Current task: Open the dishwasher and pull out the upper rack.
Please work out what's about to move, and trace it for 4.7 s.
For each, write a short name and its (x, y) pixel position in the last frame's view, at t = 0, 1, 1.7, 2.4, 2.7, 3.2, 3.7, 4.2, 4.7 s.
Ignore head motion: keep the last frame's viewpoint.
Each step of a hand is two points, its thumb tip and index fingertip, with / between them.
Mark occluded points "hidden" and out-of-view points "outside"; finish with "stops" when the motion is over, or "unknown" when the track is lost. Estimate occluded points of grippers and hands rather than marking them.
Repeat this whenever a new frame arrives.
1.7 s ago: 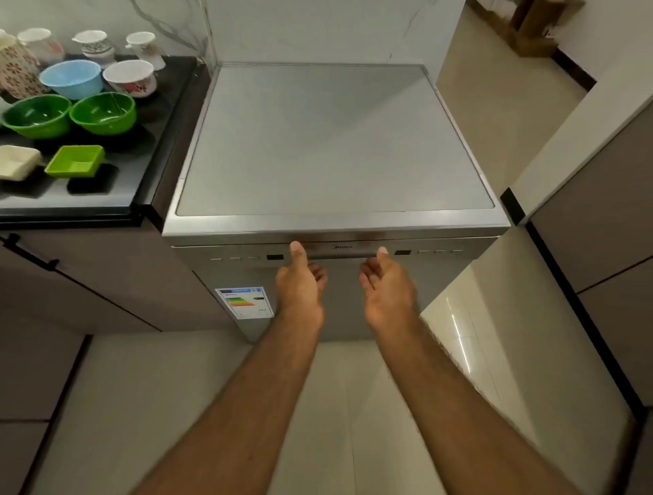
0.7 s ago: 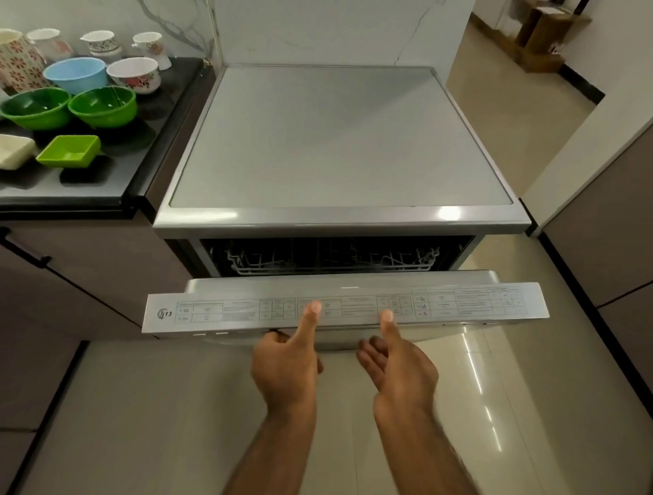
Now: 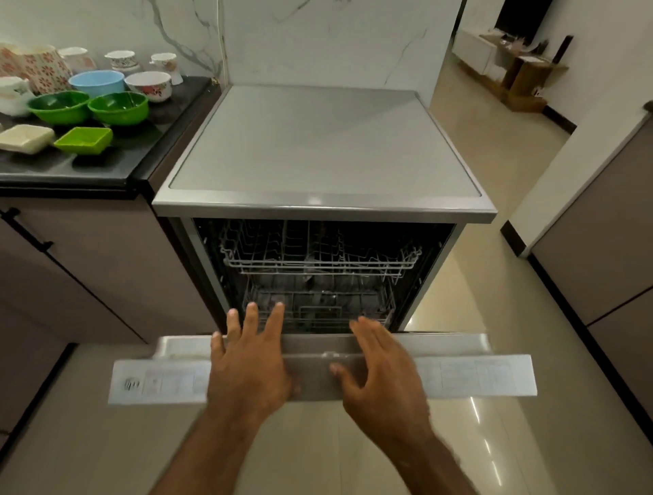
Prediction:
silver dishwasher door: (321, 369) (321, 450) (324, 443) (298, 375) stops
left hand: (298, 379)/(276, 294) outside outside (193, 467)/(182, 386) unknown
right hand: (331, 359)/(355, 312) outside outside outside/(259, 416) outside unknown

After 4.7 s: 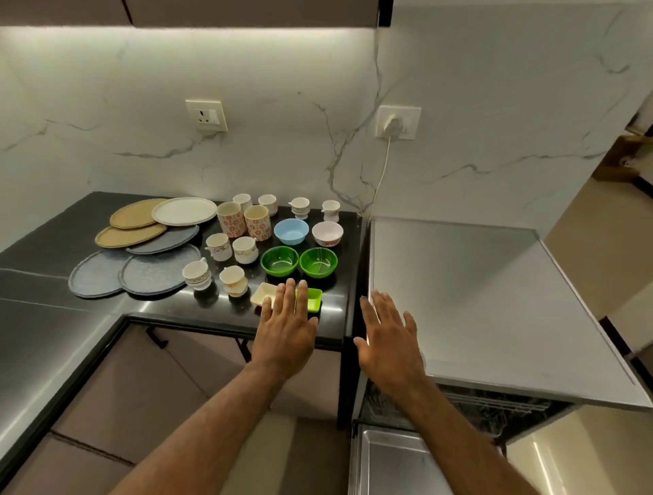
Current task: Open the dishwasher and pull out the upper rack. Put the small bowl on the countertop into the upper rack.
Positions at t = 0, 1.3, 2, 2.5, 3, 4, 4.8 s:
grey wire upper rack: (474, 410) (474, 410) (456, 400) (465, 444) (472, 483) (475, 466) (475, 466)
left hand: (314, 315)/(301, 279) (430, 417)/(414, 385) (427, 449)/(415, 428) outside outside outside/(452, 439) (368, 421)/(293, 348)
right hand: (353, 336)/(363, 292) (456, 423)/(462, 390) (469, 454)/(467, 438) outside outside (490, 491)/(508, 447) (388, 436)/(409, 352)

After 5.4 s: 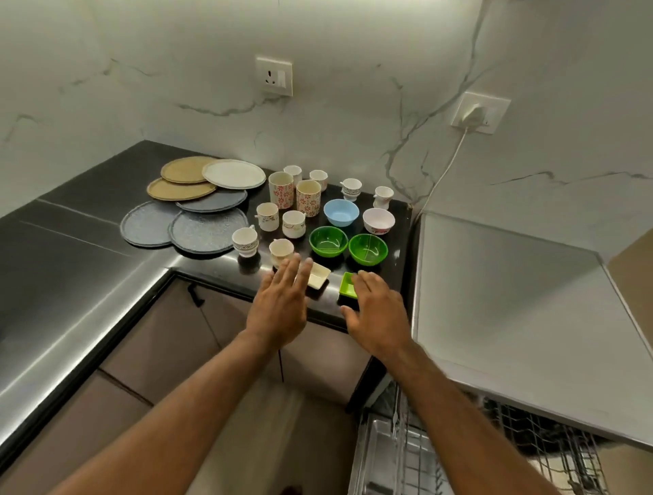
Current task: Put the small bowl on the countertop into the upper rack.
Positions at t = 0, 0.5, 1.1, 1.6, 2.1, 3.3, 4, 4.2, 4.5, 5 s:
small lime square bowl: (349, 285) (349, 285) (365, 293) (478, 375) outside outside outside outside stops
small cream square bowl: (318, 276) (318, 276) (326, 279) (416, 353) (496, 491) outside outside outside outside outside
left hand: (303, 300)/(307, 255) (309, 287)/(323, 266) (317, 301)/(320, 301) (409, 392)/(415, 387) outside outside outside outside outside outside/(525, 483)
right hand: (340, 308)/(355, 271) (343, 302)/(343, 281) (370, 311)/(359, 296) (486, 424)/(471, 389) outside outside outside outside outside outside

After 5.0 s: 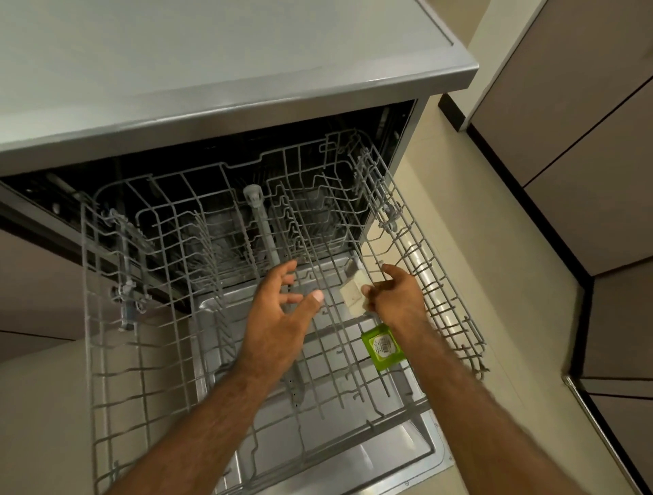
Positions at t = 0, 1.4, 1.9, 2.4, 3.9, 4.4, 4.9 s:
round green bowl: outside outside outside outside (350, 149) (338, 238) (336, 246)
round green bowl: outside outside outside outside (198, 142) (229, 251) (245, 250)
left hand: (318, 290)/(296, 257) outside outside outside (203, 234)/(226, 223) (229, 303)/(238, 295) (246, 287)/(256, 278)
right hand: (369, 289)/(381, 265) outside outside outside (383, 215)/(354, 182) (360, 224)/(366, 211) (363, 241)/(363, 225)

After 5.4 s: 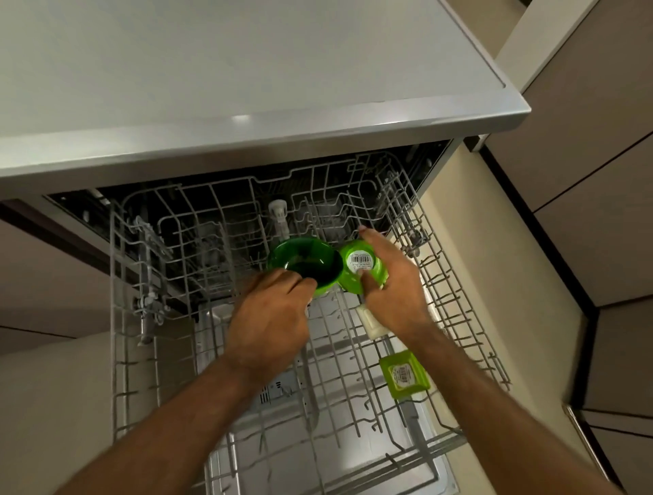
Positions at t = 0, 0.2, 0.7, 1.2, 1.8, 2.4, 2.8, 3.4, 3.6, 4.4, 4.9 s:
round green bowl: (305, 265) (315, 256) (339, 210) (339, 215) stops
white floral bowl: outside outside outside outside outside outside outside outside outside outside (234, 31)
left hand: (292, 306)/(308, 285) (296, 292)/(311, 275) (319, 279)/(307, 234) (312, 300)/(301, 256) (286, 284)/(271, 228) (61, 234)/outside outside outside outside outside (62, 108)/(61, 111)
right hand: (361, 276)/(362, 232) (341, 287)/(327, 261) (360, 209)/(367, 197) (364, 210)/(370, 200) (314, 235)/(313, 214) (101, 193)/(78, 145) outside outside outside outside (243, 126)/(219, 50)

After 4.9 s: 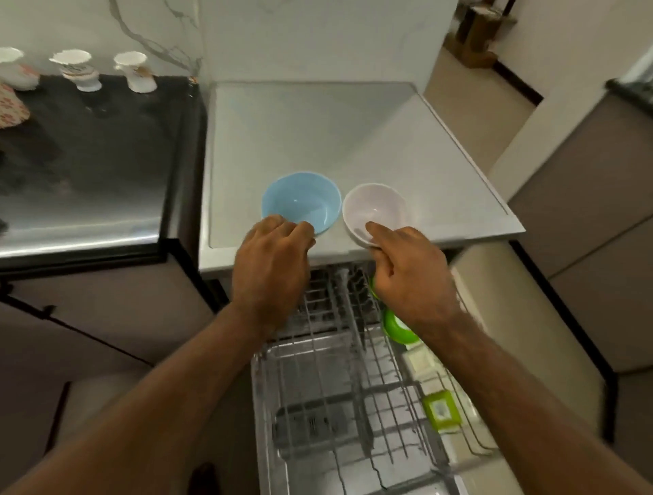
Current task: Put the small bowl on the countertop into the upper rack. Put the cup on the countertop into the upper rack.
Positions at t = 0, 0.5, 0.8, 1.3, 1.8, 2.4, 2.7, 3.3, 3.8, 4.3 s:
light blue bowl: (302, 203) (370, 320) (349, 340) (350, 365) (362, 367) (383, 367) (383, 367) (380, 384) stops
white floral bowl: (375, 213) (432, 363) (397, 420) stops
left hand: (305, 248)/(303, 249) (361, 358)/(364, 355) (339, 374)/(341, 375) (345, 392)/(345, 393) (353, 395)/(356, 395) (354, 383)/(355, 347) (349, 389)/(344, 351) (347, 387)/(342, 342) (324, 346)/(297, 280) (47, 277)/outside
right hand: (382, 258)/(376, 228) (445, 378)/(449, 345) (415, 408)/(428, 381) (420, 397)/(424, 383) (419, 400)/(423, 387) (395, 369)/(398, 339) (402, 366)/(408, 336) (403, 356)/(403, 340) (343, 316)/(347, 287) outside/(66, 73)

